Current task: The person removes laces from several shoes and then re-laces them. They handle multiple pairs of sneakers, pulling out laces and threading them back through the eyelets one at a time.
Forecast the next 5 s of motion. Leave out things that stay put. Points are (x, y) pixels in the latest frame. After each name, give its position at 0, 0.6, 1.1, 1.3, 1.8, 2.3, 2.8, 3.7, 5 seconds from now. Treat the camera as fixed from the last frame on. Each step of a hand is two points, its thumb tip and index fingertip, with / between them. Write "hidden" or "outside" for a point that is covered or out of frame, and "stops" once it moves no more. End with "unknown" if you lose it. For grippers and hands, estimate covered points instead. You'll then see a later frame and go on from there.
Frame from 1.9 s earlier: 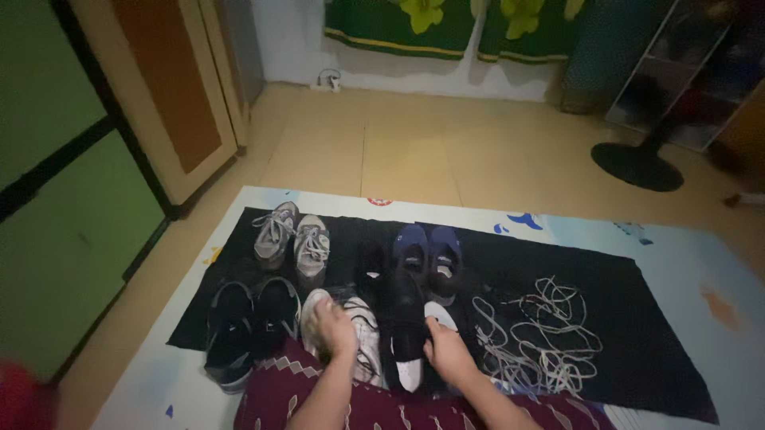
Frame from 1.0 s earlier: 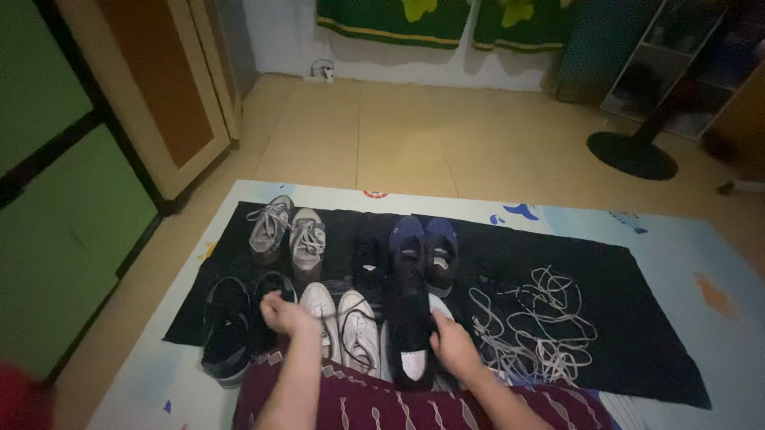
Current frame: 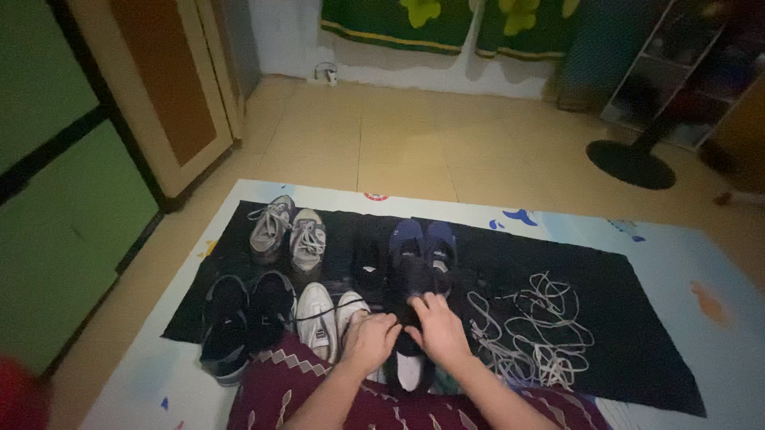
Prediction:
black sneaker: (411, 322) (427, 324) (414, 324) (413, 324) (408, 315) (404, 315) (407, 320) (407, 329) (402, 319)
black shoelace: (341, 307) (347, 307) (348, 306) (348, 305) (442, 278) (477, 276) (412, 301) (366, 302) (348, 304)
left hand: (399, 327)/(393, 327) (409, 330)/(402, 331) (402, 327)/(397, 328) (402, 327)/(398, 327) (391, 313)/(384, 318) (386, 312)/(380, 316) (396, 319)/(391, 321) (399, 324)/(392, 326) (389, 326)/(394, 318)
right hand: (411, 333)/(412, 304) (461, 280)/(456, 283) (412, 330)/(419, 317) (406, 315)/(413, 311) (462, 277)/(454, 269) (522, 257)/(517, 260) (440, 306)/(436, 293) (404, 321)/(410, 307) (417, 325)/(422, 310)

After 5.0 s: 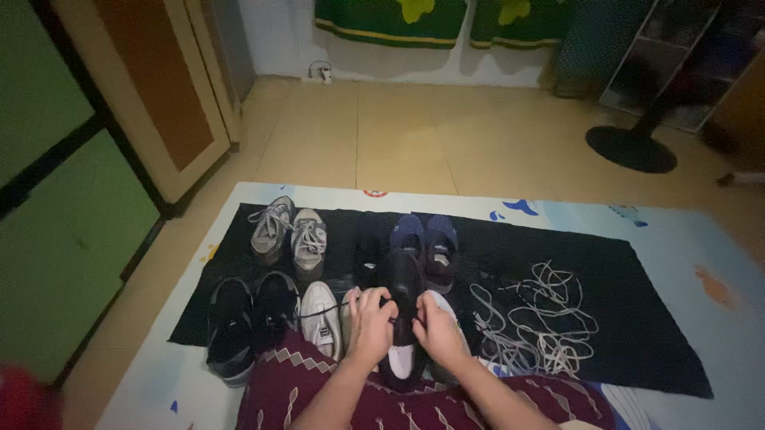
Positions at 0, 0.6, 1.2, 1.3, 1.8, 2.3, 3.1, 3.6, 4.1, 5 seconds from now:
black shoelace: (347, 305) (360, 305) (323, 311) (323, 312) (342, 304) (324, 312) (326, 310) (361, 312) (454, 272) (434, 322)
left hand: (388, 325)/(393, 316) (340, 283)/(337, 284) (399, 312)/(396, 305) (386, 303)/(382, 300) (291, 287)/(283, 286) (399, 312)/(394, 309) (399, 319)/(383, 322) (390, 328)/(380, 323) (384, 326)/(375, 328) (385, 328)/(377, 318)
right hand: (416, 322)/(421, 307) (413, 324)/(418, 309) (413, 328)/(417, 313) (414, 324)/(419, 310) (420, 326)/(426, 311) (414, 330)/(417, 308) (413, 331)/(418, 319) (421, 297)/(419, 306) (548, 221)/(543, 224) (424, 295)/(423, 302)

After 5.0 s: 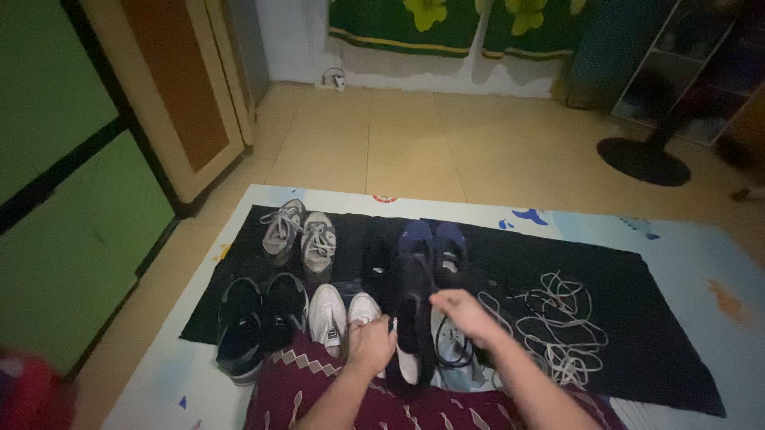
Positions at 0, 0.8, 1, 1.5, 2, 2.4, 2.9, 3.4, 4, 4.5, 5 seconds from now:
black sneaker: (410, 325) (407, 322) (410, 324) (409, 324) (419, 322) (415, 321) (417, 317) (412, 305) (402, 312) (377, 294) (352, 252)
black shoelace: (445, 328) (441, 341) (432, 330) (444, 328) (485, 288) (524, 299) (516, 300) (537, 267) (501, 269) stops
left hand: (395, 333)/(387, 323) (396, 335)/(387, 326) (397, 336)/(390, 329) (397, 338)/(388, 325) (401, 335)/(394, 326) (399, 334)/(392, 323) (403, 320)/(394, 309) (395, 304)/(384, 298) (388, 311)/(375, 306) (364, 270)/(356, 269) (326, 268)/(320, 256)
right hand: (435, 301)/(434, 309) (422, 316)/(432, 310) (420, 317)/(426, 313) (436, 293)/(434, 301) (532, 237)/(534, 247) (542, 262)/(537, 267) (520, 296)/(524, 303) (548, 240)/(535, 237) (458, 292)/(463, 284) (385, 319)/(395, 307) (364, 278)/(375, 264)

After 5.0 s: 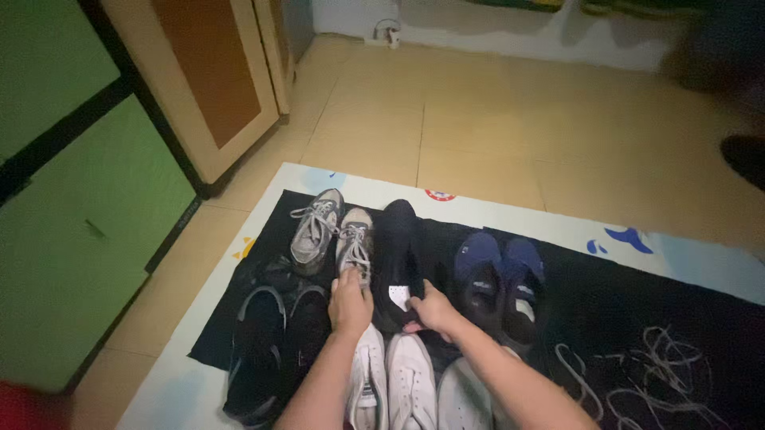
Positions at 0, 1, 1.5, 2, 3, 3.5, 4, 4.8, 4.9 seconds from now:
black sneaker: (397, 265) (438, 291) stops
grey and cream sneaker: (354, 251) (395, 263) (484, 341) (485, 350) (486, 358) (493, 374) (491, 370) (492, 363) (490, 363)
white flat shoelace: (354, 248) (399, 252) (480, 324) (480, 350) (485, 337) (492, 344) (488, 344) stops
left hand: (365, 286)/(358, 270) (397, 302)/(401, 285) (480, 412)/(483, 401) (458, 384)/(456, 365) (487, 387)/(488, 371) (390, 251)/(395, 264) (473, 366)/(477, 356) (464, 358)/(460, 352) (457, 337)/(453, 334)
right hand: (411, 303)/(423, 281) (439, 262)/(440, 252) (494, 312)/(492, 311) (470, 388)/(466, 383) (493, 381)/(487, 355) (556, 333)/(554, 339) (498, 378)/(506, 351) (517, 374)/(525, 352) (517, 375)/(523, 354)

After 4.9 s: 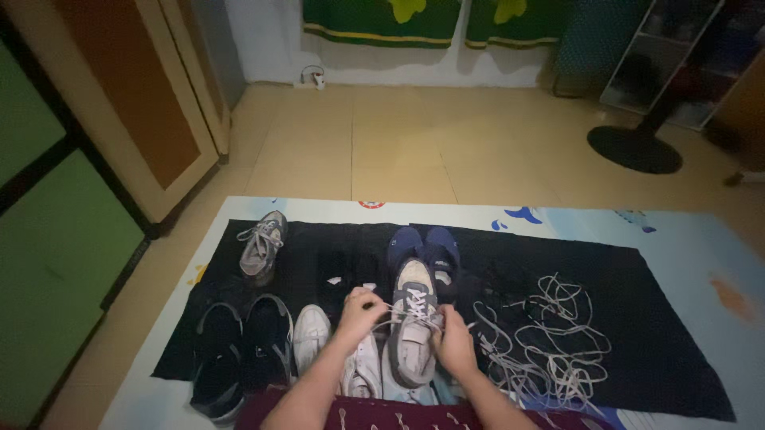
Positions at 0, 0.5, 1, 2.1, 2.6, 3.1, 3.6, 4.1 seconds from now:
white flat shoelace: (411, 311) (413, 309) (417, 307) (409, 309) (404, 313) (412, 305) (408, 305) (444, 314)
left hand: (386, 307)/(383, 307) (415, 334)/(412, 330) (426, 333)/(424, 328) (407, 344)/(405, 327) (373, 316)/(356, 307) (395, 339)/(382, 345) (395, 331)/(391, 323) (389, 328)/(382, 323)
right hand: (438, 330)/(440, 312) (427, 331)/(430, 309) (430, 334)/(433, 305) (419, 334)/(408, 323) (417, 344)/(412, 328) (443, 270)/(439, 273) (402, 335)/(404, 331) (513, 235)/(506, 237)

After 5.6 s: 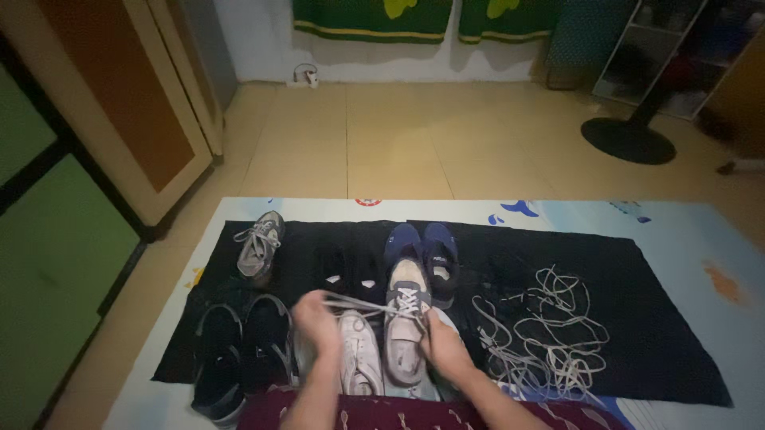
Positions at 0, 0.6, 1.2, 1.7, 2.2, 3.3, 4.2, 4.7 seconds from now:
white flat shoelace: (382, 307) (402, 304) (419, 289) (424, 309) (392, 305) (362, 305) (386, 309) (403, 301)
left hand: (319, 300)/(322, 296) (388, 325)/(379, 314) (382, 330)/(377, 324) (381, 329)/(392, 302) (363, 298)/(366, 302) (278, 283)/(276, 283) (310, 298)/(279, 294) (401, 340)/(404, 326)
right hand: (426, 334)/(429, 319) (411, 342)/(404, 313) (473, 232)/(469, 246) (477, 257)/(488, 241) (421, 331)/(426, 316) (417, 340)/(417, 319) (434, 335)/(434, 313) (411, 321)/(412, 303)

